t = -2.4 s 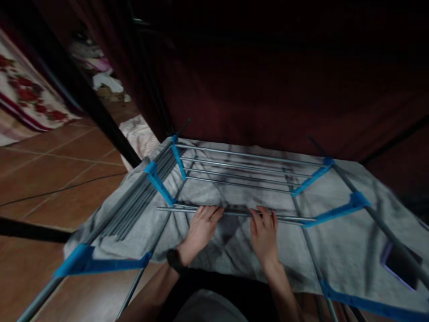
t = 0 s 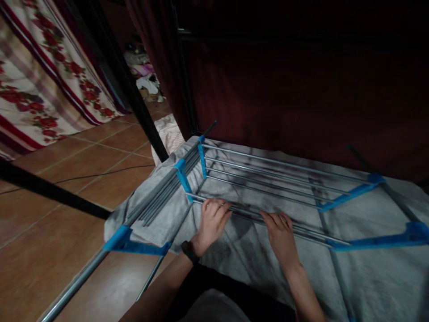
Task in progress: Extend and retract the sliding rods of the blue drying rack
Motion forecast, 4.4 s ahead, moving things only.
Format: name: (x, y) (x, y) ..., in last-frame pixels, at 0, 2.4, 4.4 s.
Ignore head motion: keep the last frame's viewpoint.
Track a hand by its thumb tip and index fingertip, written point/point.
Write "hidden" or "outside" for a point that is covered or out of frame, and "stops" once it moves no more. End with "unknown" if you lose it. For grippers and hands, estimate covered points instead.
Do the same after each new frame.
left hand: (227, 211)/(230, 206) (180, 177)/(191, 185) (186, 179)/(189, 185)
right hand: (272, 225)/(260, 213) (225, 209)/(218, 201) (192, 191)/(190, 186)

